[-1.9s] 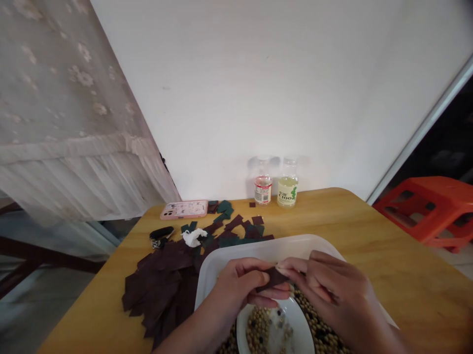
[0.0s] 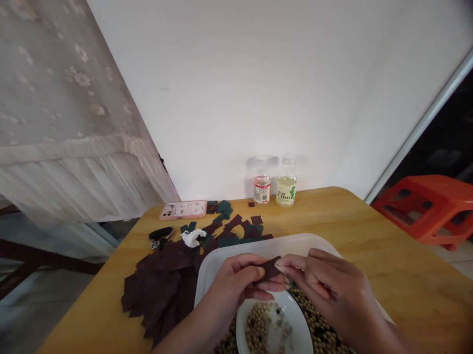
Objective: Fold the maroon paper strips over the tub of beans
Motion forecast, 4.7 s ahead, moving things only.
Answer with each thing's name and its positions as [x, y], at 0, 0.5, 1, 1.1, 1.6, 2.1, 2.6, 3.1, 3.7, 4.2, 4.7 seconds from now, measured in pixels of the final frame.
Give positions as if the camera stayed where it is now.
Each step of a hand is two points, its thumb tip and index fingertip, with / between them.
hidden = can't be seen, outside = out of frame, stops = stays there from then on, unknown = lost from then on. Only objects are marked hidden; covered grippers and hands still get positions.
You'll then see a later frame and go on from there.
maroon paper strip: [268, 270] [265, 260] [277, 280] [274, 282] [266, 266] [268, 273] [276, 277] [277, 284] [279, 283] [277, 280] [275, 275]
left hand: [268, 268]/[268, 263] [263, 260]/[261, 259] [285, 286]/[273, 283] [286, 292]/[275, 286] [274, 272]/[265, 269] [279, 282]/[277, 278] [275, 279]/[280, 274] [278, 281]/[285, 274] [279, 282]/[286, 275] [278, 281]/[283, 276] [276, 277]/[281, 272]
right hand: [290, 265]/[298, 286] [291, 262]/[322, 299] [285, 267]/[315, 301] [282, 271]/[306, 302] [288, 267]/[321, 300] [283, 272]/[304, 292] [287, 266]/[305, 277] [285, 268]/[317, 290] [289, 265]/[324, 295] [288, 268]/[325, 300] [290, 265]/[326, 300]

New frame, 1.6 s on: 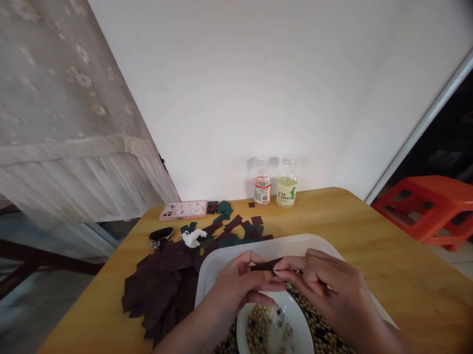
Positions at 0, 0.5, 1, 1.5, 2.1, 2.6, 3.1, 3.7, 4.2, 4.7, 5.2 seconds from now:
maroon paper strip: [267, 266] [269, 274] [277, 277] [278, 284] [280, 283] [278, 280] [276, 275] [274, 274] [274, 274] [274, 275] [272, 272]
left hand: [275, 272]/[266, 269] [280, 282]/[278, 278] [277, 279]/[281, 274] [279, 282]/[286, 275] [280, 282]/[287, 276] [279, 281]/[284, 276] [277, 278]/[282, 272] [274, 275]/[280, 270] stops
right hand: [289, 268]/[322, 300] [284, 272]/[305, 293] [288, 266]/[306, 277] [287, 268]/[318, 291] [290, 265]/[326, 296] [290, 268]/[327, 300] [291, 266]/[327, 300] [293, 267]/[329, 301] [293, 264]/[331, 297] stops

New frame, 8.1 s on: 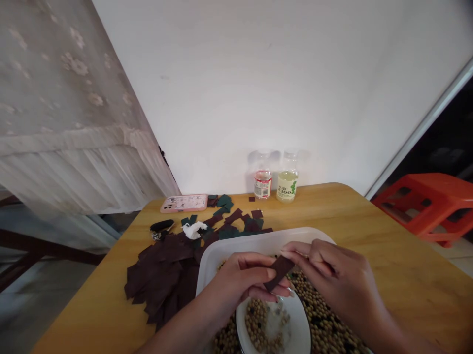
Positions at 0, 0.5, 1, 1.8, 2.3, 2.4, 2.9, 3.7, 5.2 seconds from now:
maroon paper strip: [279, 272] [278, 274] [275, 268] [274, 266] [272, 265] [272, 266] [272, 265] [273, 270] [274, 273]
left hand: [278, 271]/[283, 267] [279, 273]/[284, 270] [276, 267]/[280, 264] [275, 266]/[278, 264] [273, 265]/[274, 260] [272, 265]/[272, 260] [272, 264]/[272, 259] [274, 268]/[276, 266] [273, 266]/[276, 264]
right hand: [292, 255]/[327, 286] [292, 258]/[324, 288] [290, 259]/[322, 290] [291, 259]/[323, 291] [290, 261]/[325, 292] [290, 262]/[324, 291] [291, 260]/[325, 291] [287, 258]/[300, 276] [291, 256]/[329, 288]

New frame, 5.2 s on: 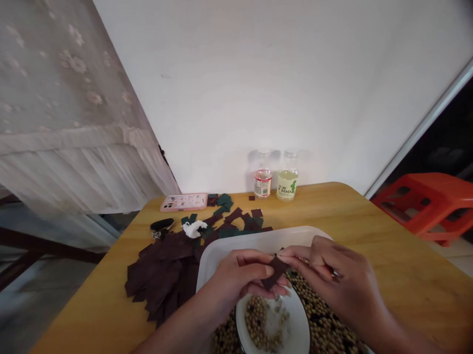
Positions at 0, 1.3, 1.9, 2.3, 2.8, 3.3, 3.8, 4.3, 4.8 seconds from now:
left hand: [274, 265]/[277, 263] [276, 272]/[280, 270] [274, 267]/[281, 267] [275, 266]/[278, 266] [276, 268]/[277, 266] [275, 265]/[277, 263] [279, 271]/[284, 271] [276, 267]/[279, 266] [274, 263]/[276, 262]
right hand: [292, 255]/[329, 286] [292, 255]/[329, 285] [290, 257]/[327, 288] [289, 257]/[326, 287] [288, 258]/[326, 286] [287, 258]/[325, 287] [285, 260]/[312, 282] [287, 259]/[305, 279] [290, 258]/[320, 290]

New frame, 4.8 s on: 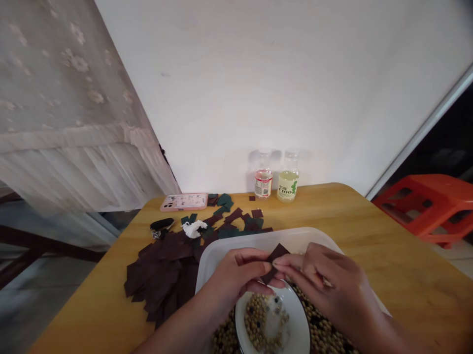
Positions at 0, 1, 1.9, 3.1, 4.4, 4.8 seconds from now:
right hand: [290, 259]/[320, 291] [291, 258]/[326, 290] [290, 259]/[316, 291] [291, 260]/[319, 293] [287, 265]/[306, 290] [287, 260]/[311, 284]

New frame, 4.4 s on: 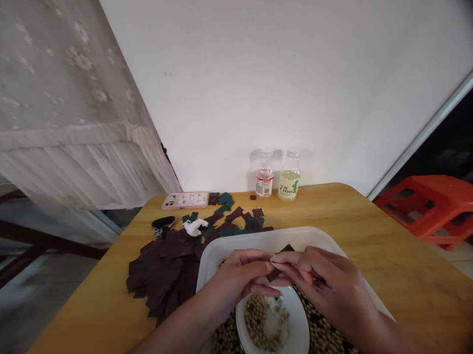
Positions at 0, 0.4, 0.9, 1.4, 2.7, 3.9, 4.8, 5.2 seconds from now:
left hand: [278, 264]/[285, 262] [276, 261]/[280, 262] [276, 261]/[281, 261] [275, 262]/[279, 261] [275, 261]/[279, 260] [276, 264]/[284, 263] [274, 259]/[277, 259] [274, 259]/[275, 257]
right hand: [288, 263]/[306, 288] [288, 259]/[312, 282] [289, 261]/[316, 291] [290, 263]/[311, 290] [291, 260]/[318, 293] [292, 259]/[320, 292] [292, 260]/[316, 292] [291, 259]/[314, 288]

